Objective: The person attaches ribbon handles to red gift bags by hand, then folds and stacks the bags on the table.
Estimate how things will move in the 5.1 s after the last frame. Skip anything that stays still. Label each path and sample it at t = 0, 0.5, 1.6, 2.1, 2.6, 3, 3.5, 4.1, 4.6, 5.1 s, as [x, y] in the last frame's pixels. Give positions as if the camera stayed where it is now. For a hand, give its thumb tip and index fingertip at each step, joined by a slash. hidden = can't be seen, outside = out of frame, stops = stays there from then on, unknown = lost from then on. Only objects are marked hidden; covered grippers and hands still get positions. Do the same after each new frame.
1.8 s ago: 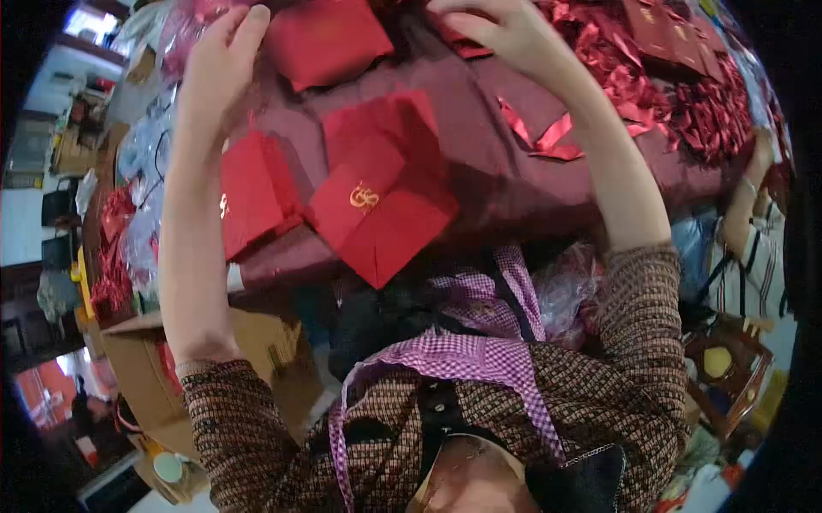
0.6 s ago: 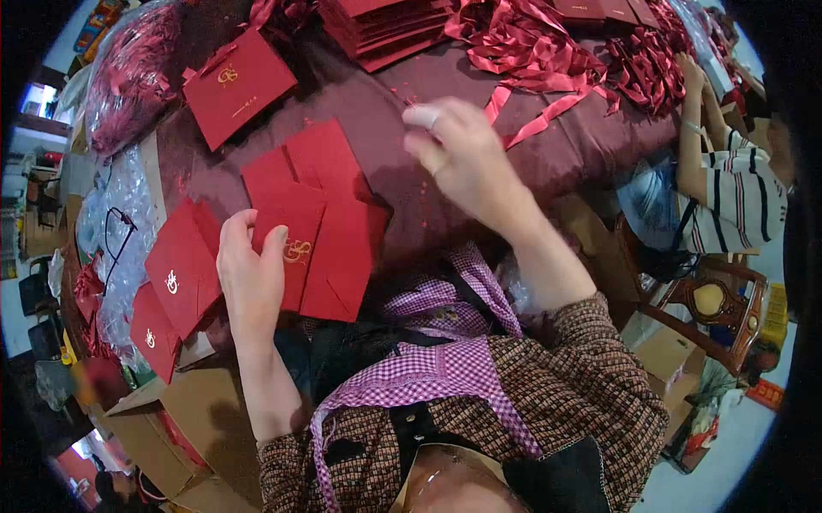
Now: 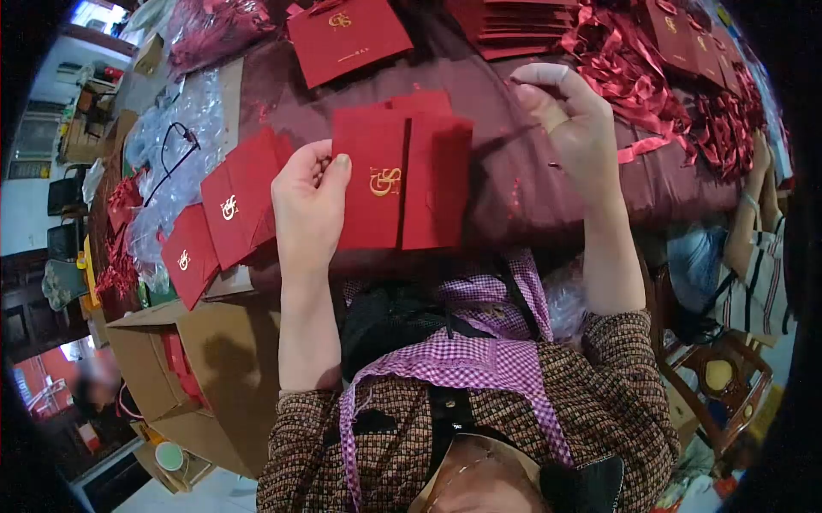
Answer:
red gift bag with gold logo: [401, 180] [391, 188] [448, 198] [462, 216] [465, 238] [446, 200] [407, 157] [337, 134] [394, 126] [417, 127]
red satin ribbon: [546, 135] [524, 141] [597, 123] [604, 141] [530, 201] [476, 143] [444, 109] [391, 80] [437, 47] [458, 70]
left hand: [345, 155]/[346, 145] [343, 153]/[341, 135] [385, 155]/[399, 128] [385, 170]/[391, 159] [404, 148]/[415, 155] [291, 118]/[294, 115] [341, 154]/[339, 170] [273, 145]/[280, 156] [332, 129]/[337, 138] [361, 128]/[361, 135]
right hand: [520, 91]/[515, 75] [380, 144]/[388, 136] [434, 152]/[453, 139] [438, 150]/[414, 131] [438, 151]/[429, 141] [447, 116]/[438, 114] [442, 73]/[426, 45] [463, 70]/[434, 47] [554, 10]/outside [523, 17]/[491, 12]

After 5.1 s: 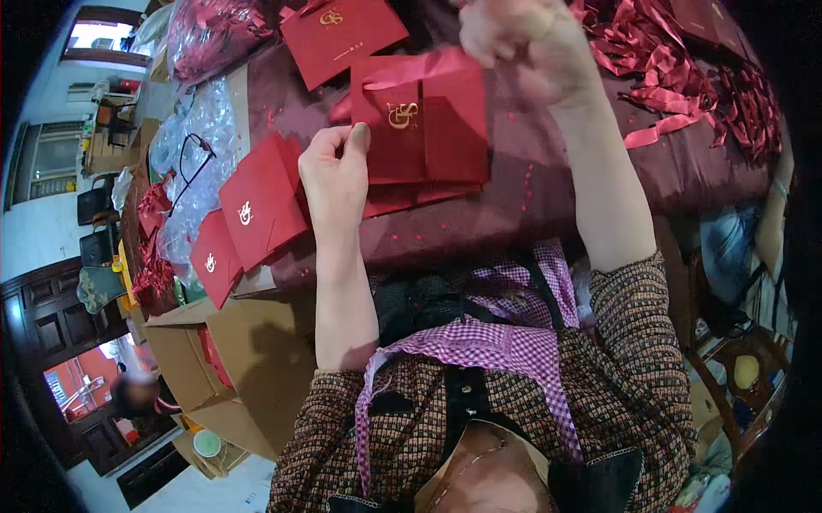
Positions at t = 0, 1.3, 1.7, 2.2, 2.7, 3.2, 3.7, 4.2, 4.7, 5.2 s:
red gift bag with gold logo: [419, 119] [408, 122] [406, 122] [420, 118] [445, 162] [473, 187] [447, 164] [469, 169] [457, 176] [416, 138]
red satin ribbon: [424, 67] [390, 84] [395, 83] [404, 73] [425, 158] [387, 174] [438, 137] [441, 136] [419, 104] [419, 91]
left hand: [360, 128]/[361, 133] [368, 157]/[363, 128] [377, 157]/[370, 134] [371, 152]/[379, 128] [389, 172]/[390, 163] [322, 169]/[334, 158] [406, 165]/[408, 134] [403, 185]/[397, 152] [373, 185]/[356, 130] [323, 146]/[313, 127]
right hand: outside [403, 146]/[414, 140] [409, 144]/[420, 135] [413, 140]/[423, 137] [413, 140]/[391, 120] [449, 154]/[448, 147] [424, 103]/[419, 90] [433, 43]/[441, 54] [422, 35]/[432, 55] [413, 52]/[424, 57]

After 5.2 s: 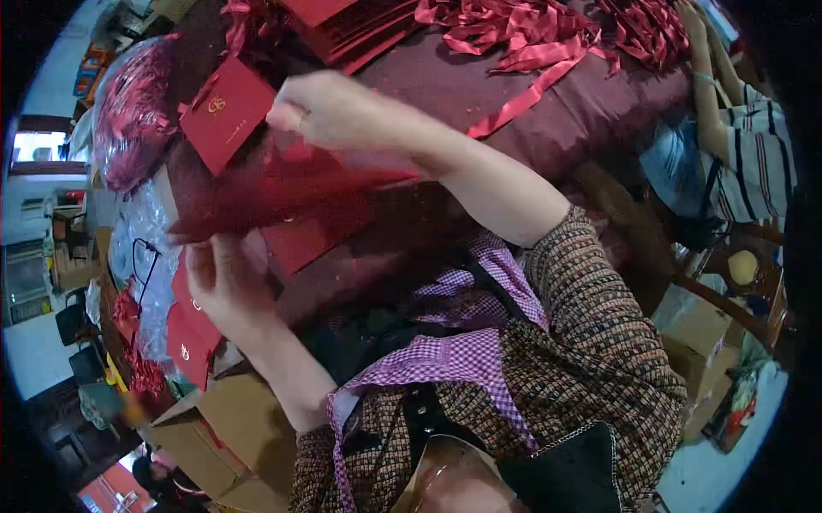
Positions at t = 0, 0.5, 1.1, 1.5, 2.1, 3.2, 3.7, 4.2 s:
red gift bag with gold logo: [295, 195] [305, 214] [317, 225] [335, 213] [339, 212] [338, 221] [338, 227] [339, 230]
red satin ribbon: [289, 151] [207, 203] [241, 204] [248, 202] [250, 195] [249, 200] [250, 206] [247, 212]
red satin ribbon: [520, 105] [520, 105] [353, 170] [371, 147] [384, 133] [389, 132] [378, 139] [387, 148]
left hand: [219, 229]/[211, 215] [242, 209]/[242, 205] [253, 214]/[256, 208] [288, 212]/[282, 192] [288, 211]/[279, 187] [281, 221]/[265, 193] [285, 228]/[273, 196] [286, 225]/[278, 204]
right hand: [270, 121]/[287, 118] [469, 154]/[465, 133] [297, 213]/[303, 200] [299, 181]/[307, 175] [304, 182]/[311, 176] [311, 183]/[318, 176] [303, 196]/[310, 189] [298, 200]/[306, 193]

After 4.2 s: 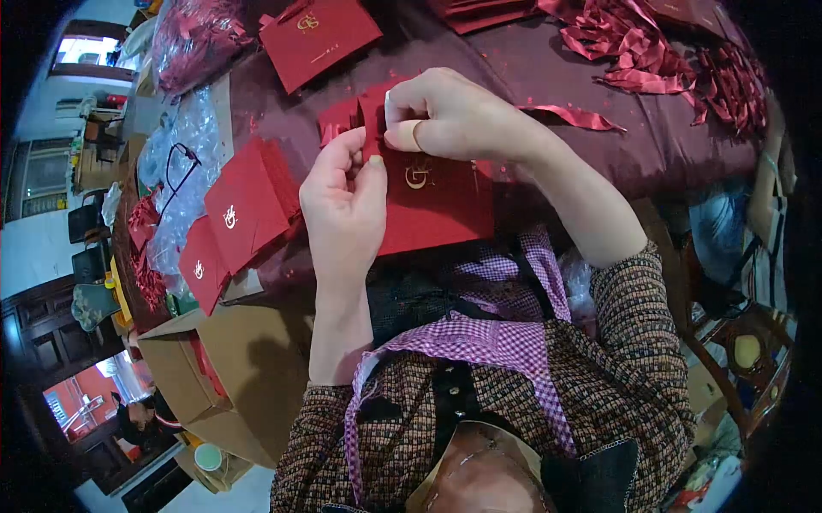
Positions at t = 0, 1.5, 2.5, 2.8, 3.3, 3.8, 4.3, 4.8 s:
red gift bag with gold logo: [430, 180] [416, 246] [438, 173] [410, 139] [405, 138] stops
red satin ribbon: [334, 132] hidden [371, 105] [351, 112] [324, 122] [334, 119] [337, 117] [341, 118]
red satin ribbon: [546, 113] [538, 248] [454, 161] [404, 121] [422, 117] [432, 109] [409, 118] [389, 99]
left hand: [375, 158]/[371, 133] [338, 192]/[348, 199] [384, 172]/[370, 166] [348, 151]/[352, 157] [347, 145]/[357, 150] [349, 152]/[361, 149] [365, 162]/[380, 144] [377, 168]/[386, 146]
right hand: [396, 135]/[404, 131] [346, 203]/[337, 188] [409, 93]/[398, 90] [487, 133]/[435, 140] [535, 175]/[497, 175] [532, 172]/[518, 165] [462, 162]/[453, 146] [411, 164]/[416, 155]

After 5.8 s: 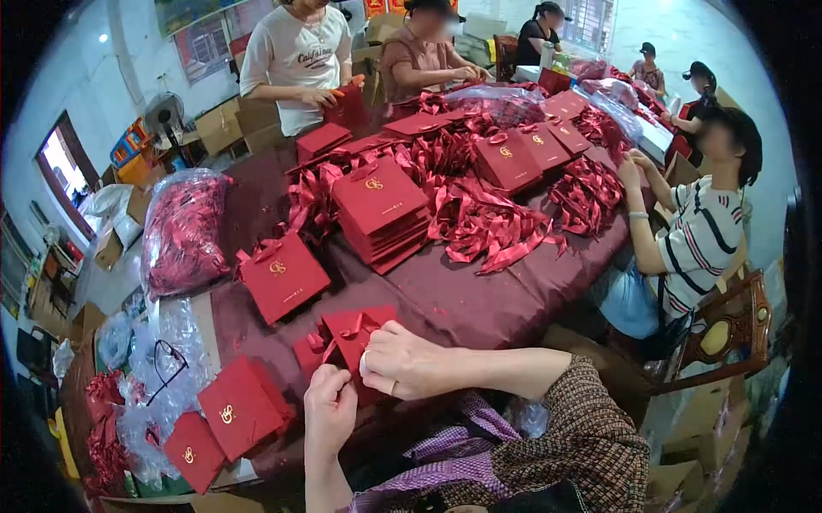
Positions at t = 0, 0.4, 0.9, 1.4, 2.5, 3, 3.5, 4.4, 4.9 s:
red gift bag with gold logo: [363, 346] [410, 390] [438, 416] [403, 378] [396, 379] [414, 378] [353, 351] [288, 271] [283, 271]
red satin ribbon: [360, 327] [361, 360] [363, 399] [386, 352] [389, 337] [363, 328] [317, 316] [277, 248] [268, 246]
left hand: [348, 384]/[348, 373] [371, 400]/[372, 391] [320, 385]/[328, 386] [369, 384]/[371, 370] [353, 377]/[358, 398] [368, 384]/[378, 377] [299, 368]/[308, 354] [342, 386]/[311, 373] [329, 376]/[302, 362]
right hand: [372, 380]/[376, 374] [377, 392]/[371, 382] [417, 414]/[415, 412] [371, 342]/[370, 333] [383, 282]/[395, 282] [352, 332]/[364, 329] [394, 376]/[349, 373] [302, 298]/[285, 287] [332, 304]/[316, 294]

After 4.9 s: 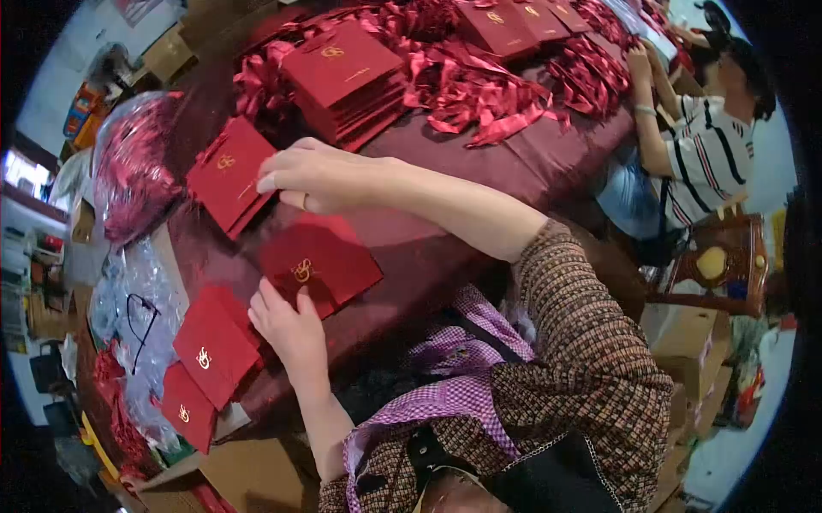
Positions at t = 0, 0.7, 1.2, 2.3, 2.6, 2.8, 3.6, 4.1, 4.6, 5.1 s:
red gift bag with gold logo: [321, 263] [326, 254] [349, 276] [323, 245] [322, 249] [323, 251] [335, 258] [360, 268] [357, 258] [353, 257]
red satin ribbon: hidden [507, 119] [429, 185] [422, 175] [411, 183] [407, 185] [410, 188] [444, 181] [446, 180] [455, 186]
left hand: [300, 290]/[266, 278] [291, 280]/[280, 283] [297, 259]/[290, 260] [283, 245]/[281, 235] [283, 246]/[279, 233] [283, 248]/[276, 229] [297, 250]/[287, 231] [305, 252]/[300, 240] [301, 247]/[301, 230] [297, 250]/[299, 239]
right hand: [288, 200]/[267, 192] [465, 146]/[463, 142] [304, 247]/[279, 231] [311, 208]/[301, 204] [309, 223]/[305, 217] [304, 225]/[302, 217] [309, 232]/[311, 224] [318, 240]/[323, 235] [318, 236]/[326, 230] [320, 237]/[323, 226]

